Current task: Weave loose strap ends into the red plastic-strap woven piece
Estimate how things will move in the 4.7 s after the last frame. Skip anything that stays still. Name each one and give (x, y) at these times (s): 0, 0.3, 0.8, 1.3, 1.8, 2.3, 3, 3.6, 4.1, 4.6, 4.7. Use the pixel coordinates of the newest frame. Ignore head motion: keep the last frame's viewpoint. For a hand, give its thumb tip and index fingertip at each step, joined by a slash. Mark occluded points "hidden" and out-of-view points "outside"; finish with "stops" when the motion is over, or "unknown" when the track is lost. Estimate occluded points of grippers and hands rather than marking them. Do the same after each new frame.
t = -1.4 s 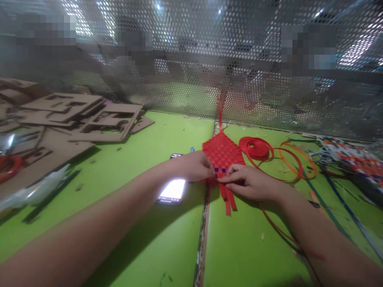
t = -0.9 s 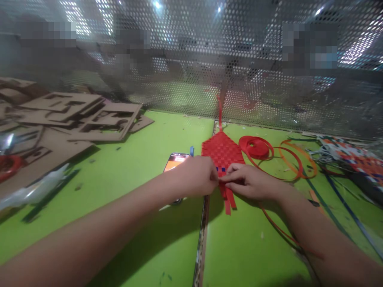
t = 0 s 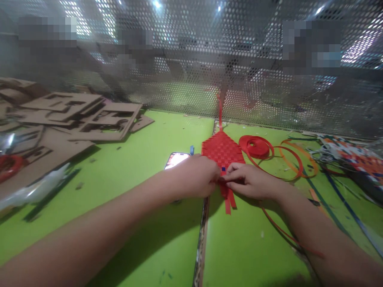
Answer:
left hand: (209, 186)/(207, 191) (212, 184)/(209, 188) (215, 177)/(213, 183) (209, 171)/(213, 175) (210, 171)/(212, 175) (199, 200)/(204, 191) (204, 174)/(199, 179) (197, 180)/(200, 187) (195, 175)/(204, 183) (192, 189)/(197, 193) (193, 198)/(204, 188)
right hand: (227, 185)/(218, 187) (227, 185)/(216, 183) (227, 185)/(217, 183) (224, 183)/(216, 183) (222, 187)/(210, 181) stops

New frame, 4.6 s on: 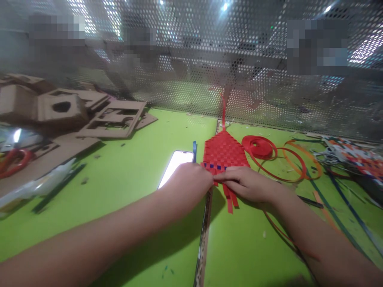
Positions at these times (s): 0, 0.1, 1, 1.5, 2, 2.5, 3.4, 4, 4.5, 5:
left hand: (194, 187)/(199, 191) (195, 196)/(206, 187) (210, 208)/(215, 186) (209, 199)/(213, 179) (210, 201)/(214, 182) (200, 202)/(211, 181) (205, 203)/(215, 177) (205, 208)/(217, 179) (212, 211)/(217, 184) (218, 218)/(218, 195)

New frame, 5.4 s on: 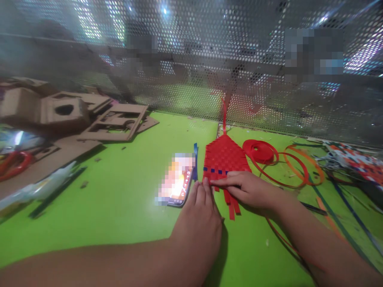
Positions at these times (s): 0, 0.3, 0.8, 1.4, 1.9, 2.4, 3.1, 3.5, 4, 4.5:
left hand: (221, 227)/(220, 202) (226, 216)/(218, 188) (230, 225)/(217, 190) (227, 221)/(217, 191) (210, 208)/(214, 189) (209, 199)/(209, 187) (214, 195)/(204, 184) (213, 173)/(203, 181) unknown

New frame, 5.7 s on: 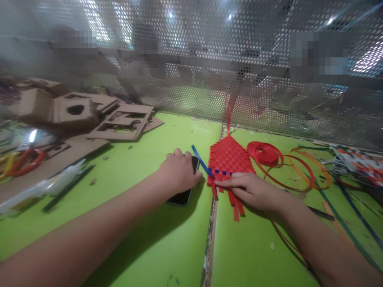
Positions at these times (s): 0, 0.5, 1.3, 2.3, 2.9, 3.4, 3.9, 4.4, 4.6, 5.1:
left hand: (201, 169)/(189, 159) (191, 185)/(185, 158) (178, 193)/(185, 155) (181, 193)/(186, 154) (174, 195)/(185, 152) (180, 198)/(185, 149) (182, 180)/(185, 150) (189, 155)/(188, 152) (190, 154)/(185, 154) (186, 191)/(185, 152)

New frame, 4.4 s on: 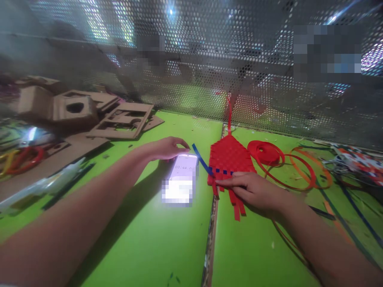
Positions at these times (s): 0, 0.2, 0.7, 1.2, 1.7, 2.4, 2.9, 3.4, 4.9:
left hand: (190, 153)/(188, 151) (191, 153)/(186, 153) (187, 190)/(185, 151) (184, 159)/(182, 157) (183, 165)/(182, 156) (188, 166)/(183, 155) (189, 164)/(183, 155) (193, 178)/(184, 150) (187, 161)/(182, 156)

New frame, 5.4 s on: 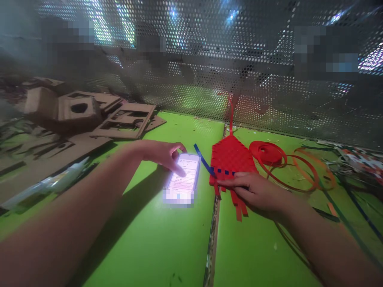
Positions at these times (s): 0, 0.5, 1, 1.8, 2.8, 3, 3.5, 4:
left hand: (184, 175)/(185, 154) (179, 196)/(189, 150) (192, 164)/(187, 154) (193, 158)/(190, 159) (223, 216)/(225, 191) (222, 213)/(224, 189) (225, 221)/(226, 191) (224, 219)/(225, 192)

